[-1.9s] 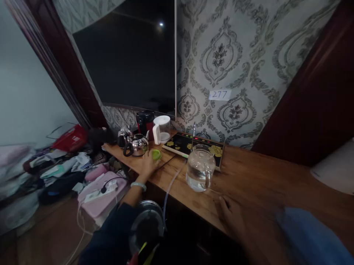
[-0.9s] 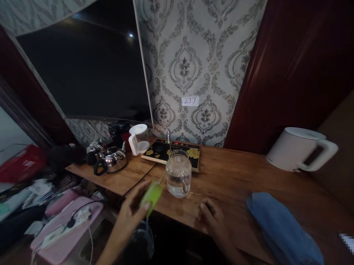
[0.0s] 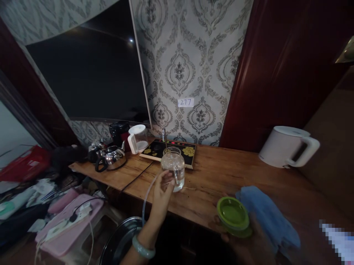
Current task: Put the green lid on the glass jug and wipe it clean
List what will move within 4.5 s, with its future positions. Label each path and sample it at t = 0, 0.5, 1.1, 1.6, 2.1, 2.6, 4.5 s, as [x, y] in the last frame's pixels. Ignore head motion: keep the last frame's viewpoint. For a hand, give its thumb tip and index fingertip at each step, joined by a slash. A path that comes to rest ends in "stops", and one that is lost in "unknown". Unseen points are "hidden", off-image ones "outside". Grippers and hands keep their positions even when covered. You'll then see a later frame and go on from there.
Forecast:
green lid: [233, 214] [245, 222] [182, 152] [171, 156] [172, 158] [171, 162] [172, 156]
clear glass jug: [174, 170] [173, 172] [175, 179] [175, 180] [174, 181] [174, 182] [173, 176]
blue cloth: [268, 217] [268, 217] [268, 217] [268, 217] [268, 217] [268, 217] [252, 207]
left hand: [174, 180]/[171, 172] [170, 172]/[173, 182] [159, 170]/[158, 183] [158, 171]/[160, 184] [158, 171]/[159, 184] [158, 170]/[159, 184] [160, 163]/[158, 171]
right hand: [244, 209]/[226, 202] [257, 212]/[236, 204] [174, 157]/[173, 139] [164, 165]/[161, 150] [167, 171]/[162, 152] [166, 177]/[161, 155] [249, 193]/[244, 183]

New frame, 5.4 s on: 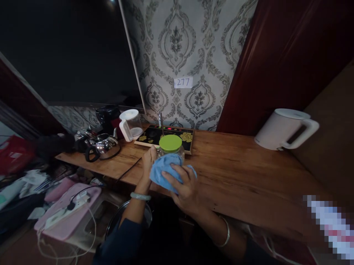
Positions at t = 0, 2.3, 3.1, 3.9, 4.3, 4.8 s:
clear glass jug: [171, 156] [169, 166] [170, 165] stops
blue cloth: [168, 171] [139, 176] [151, 174] [183, 214] [198, 205] [193, 163]
left hand: [154, 145]/[156, 158] [141, 158]/[140, 161] [155, 171]/[148, 165] [185, 196]/[186, 182] [195, 185]/[192, 171] [153, 150]/[153, 145]
right hand: [172, 183]/[163, 172] [166, 148]/[163, 141] [167, 148]/[163, 142] [171, 147]/[166, 137] [191, 190]/[193, 164] [187, 157]/[185, 142]

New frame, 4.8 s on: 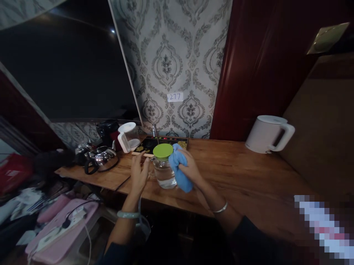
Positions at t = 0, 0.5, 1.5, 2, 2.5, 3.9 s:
blue cloth: [180, 168] [187, 165] [180, 181] [177, 173] [188, 182] [149, 215]
left hand: [148, 158]/[148, 154] [149, 158]/[154, 161] [149, 158]/[152, 165] [149, 157]/[152, 166] [149, 158]/[152, 166] [153, 206]/[140, 188]
right hand: [180, 165]/[178, 150] [186, 157]/[182, 148] [180, 175]/[179, 162] [178, 173]/[178, 156] [192, 174]/[192, 162] [152, 196]/[144, 188]

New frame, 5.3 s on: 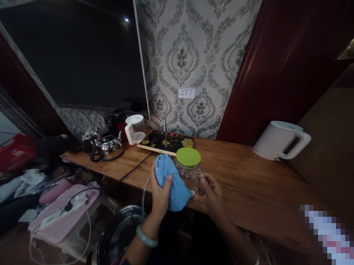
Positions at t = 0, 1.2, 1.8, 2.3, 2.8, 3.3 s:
green lid: [188, 156] [195, 151] stops
clear glass jug: [189, 177] [198, 171] [193, 173] [193, 172] [193, 168] [191, 175]
blue cloth: [172, 182] [185, 173] [177, 189] [173, 180] [189, 197] [146, 159]
left hand: [169, 174]/[157, 161] [185, 166]/[179, 155] [174, 184]/[172, 174] [176, 165]/[175, 164] [188, 191]/[178, 184] [145, 154]/[138, 144]
right hand: [201, 177]/[199, 181] [206, 169]/[205, 179] [206, 170]/[206, 179] [206, 170]/[206, 179] stops

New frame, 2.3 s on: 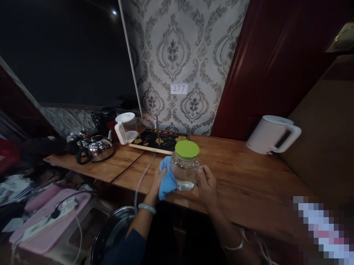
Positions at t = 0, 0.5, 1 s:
blue cloth: [166, 179] [183, 197] [135, 159]
left hand: [169, 163]/[168, 163] [181, 191]/[172, 183] [133, 153]/[125, 144]

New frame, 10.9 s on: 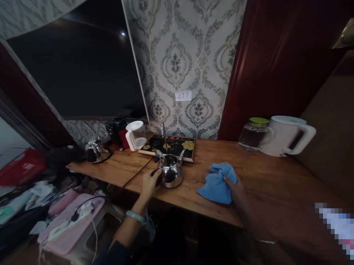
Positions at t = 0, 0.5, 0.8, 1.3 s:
blue cloth: [218, 184] [221, 184] [227, 163] [219, 158]
left hand: [163, 169]/[161, 176] [156, 171]/[152, 169] [156, 175]/[152, 171] [156, 173]/[155, 171]
right hand: [224, 175]/[226, 171] [225, 177]/[228, 173] [232, 156]/[234, 153] [188, 174]/[189, 164]

